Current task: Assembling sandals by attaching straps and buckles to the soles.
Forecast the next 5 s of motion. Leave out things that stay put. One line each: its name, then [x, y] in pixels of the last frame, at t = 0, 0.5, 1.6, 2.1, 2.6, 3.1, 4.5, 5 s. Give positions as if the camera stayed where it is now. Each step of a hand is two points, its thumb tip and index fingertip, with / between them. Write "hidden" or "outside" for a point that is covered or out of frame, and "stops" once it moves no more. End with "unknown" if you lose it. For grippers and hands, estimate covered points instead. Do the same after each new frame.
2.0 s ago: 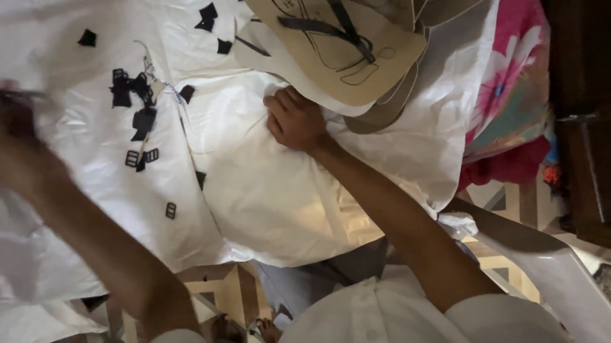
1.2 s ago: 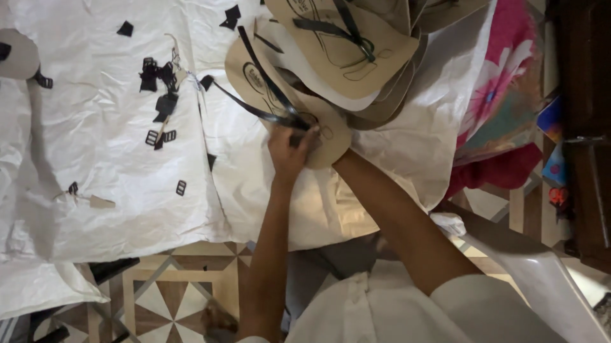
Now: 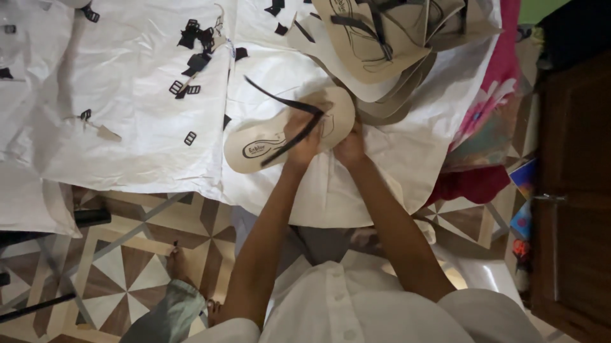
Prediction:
tan sandal sole with black strap: [289, 131] [295, 134] [312, 151] [301, 139] [302, 147] [307, 148] stops
left hand: [321, 116]/[322, 108] [317, 113]/[315, 111] [337, 126]/[336, 125] [324, 114]/[324, 109] [328, 120]/[331, 112] [323, 120]/[322, 116] [328, 126]/[325, 120] [334, 130]/[329, 123]
right hand: [336, 123]/[333, 113] [334, 126]/[335, 112] [354, 117]/[335, 111] [342, 125]/[333, 115] stops

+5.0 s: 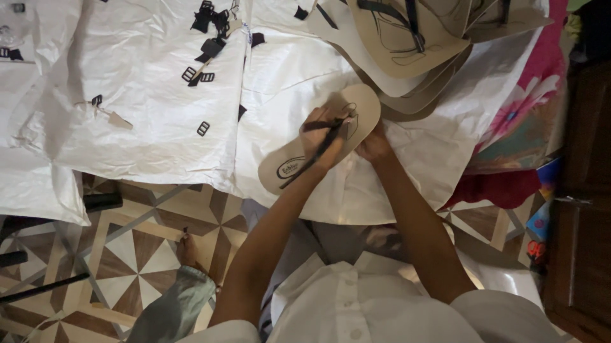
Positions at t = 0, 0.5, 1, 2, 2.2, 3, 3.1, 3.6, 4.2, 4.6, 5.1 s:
tan sandal sole with black strap: [321, 141] [317, 142] [330, 145] [314, 140] [315, 141] [315, 148] [314, 150] [309, 152] [301, 153] [313, 173] [310, 159]
left hand: [349, 119]/[344, 112] [344, 121]/[338, 119] [344, 115]/[345, 113] [344, 120]/[340, 117] [345, 115]/[342, 109] [339, 126]/[341, 113] [334, 125]/[338, 116] [329, 124]/[332, 117] [328, 128]/[325, 125] [314, 116]/[313, 109] [308, 117]/[311, 112]
right hand: [358, 117]/[352, 104] [351, 122]/[348, 112] [355, 123]/[354, 104] [353, 128]/[353, 108] [353, 125]/[352, 105] [348, 125]/[346, 108] [343, 127]/[341, 110] [338, 138]/[342, 124] outside [208, 19]/[212, 17] [299, 7]/[299, 10]

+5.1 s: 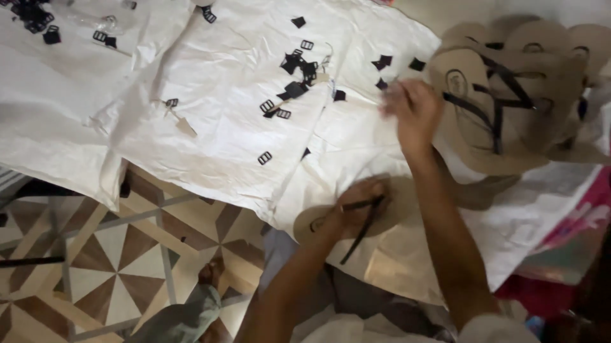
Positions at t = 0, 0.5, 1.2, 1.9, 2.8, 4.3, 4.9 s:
small black patch: hidden hidden [395, 192] [397, 198] [409, 201] hidden [390, 199]
left hand: [366, 174]/[368, 170] [382, 187]/[380, 183] [381, 186]/[376, 185] [383, 188]/[377, 188] [384, 198]/[380, 195] [351, 204]/[338, 185] [388, 206]/[397, 194]
right hand: [393, 87]/[392, 89] [422, 191]/[422, 186] [404, 188]/[401, 182] [400, 201]/[400, 190] [406, 195]/[408, 187] [398, 200]/[402, 193] [390, 203]/[403, 192]

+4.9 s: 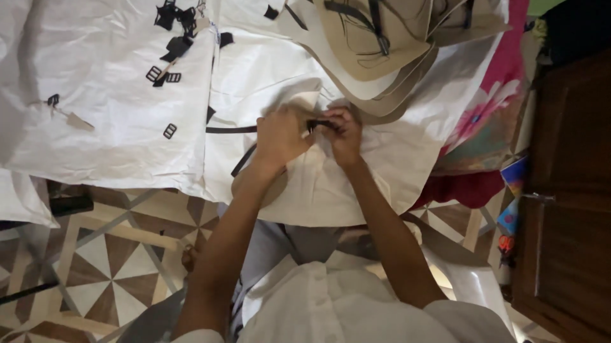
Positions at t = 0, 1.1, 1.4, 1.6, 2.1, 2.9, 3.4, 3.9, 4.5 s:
left hand: [307, 132]/[313, 117] [307, 133]/[302, 113] [312, 131]/[301, 111] [309, 129]/[300, 110] [307, 118]/[303, 109] [314, 133]/[305, 112] [315, 130]/[306, 113] [313, 126]/[308, 114] [316, 133]/[308, 118]
right hand: [319, 129]/[328, 115] [325, 123]/[327, 112] [316, 127]/[321, 111] stops

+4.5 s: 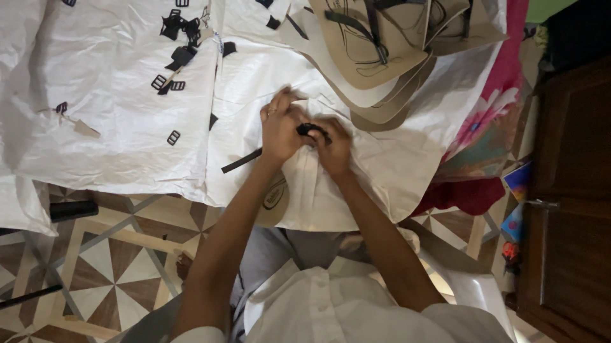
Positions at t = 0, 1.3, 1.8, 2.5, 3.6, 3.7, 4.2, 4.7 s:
tan sandal sole with black strap: [281, 164] [281, 156] [267, 154] [267, 137] [252, 124] [252, 125] [249, 127] [247, 121]
left hand: [313, 140]/[304, 125] [315, 140]/[312, 123] [316, 144]/[320, 125] [304, 138]/[306, 115] [298, 134]/[296, 131] [296, 135]/[297, 130] [301, 146]/[294, 137] [293, 137]/[290, 127]
right hand: [311, 130]/[314, 121] [319, 130]/[319, 125] [318, 137]/[320, 127] [318, 138]/[318, 130] [314, 134]/[309, 125] [313, 134]/[308, 126] [311, 136]/[306, 131] [300, 158]/[283, 144]

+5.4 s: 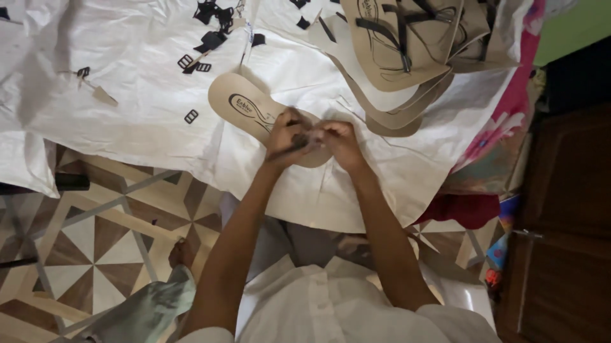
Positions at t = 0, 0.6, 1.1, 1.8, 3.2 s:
tan sandal sole with black strap: [269, 118] [267, 117] [258, 120] [290, 121] [296, 122]
left hand: [316, 142]/[306, 130] [309, 135]/[309, 129] [288, 145]/[280, 130] [289, 117]/[263, 82] [285, 114]/[285, 106]
right hand: [319, 133]/[314, 131] [320, 117]/[317, 121] [324, 105]/[316, 108] [321, 121]/[319, 112] [289, 137]/[291, 121]

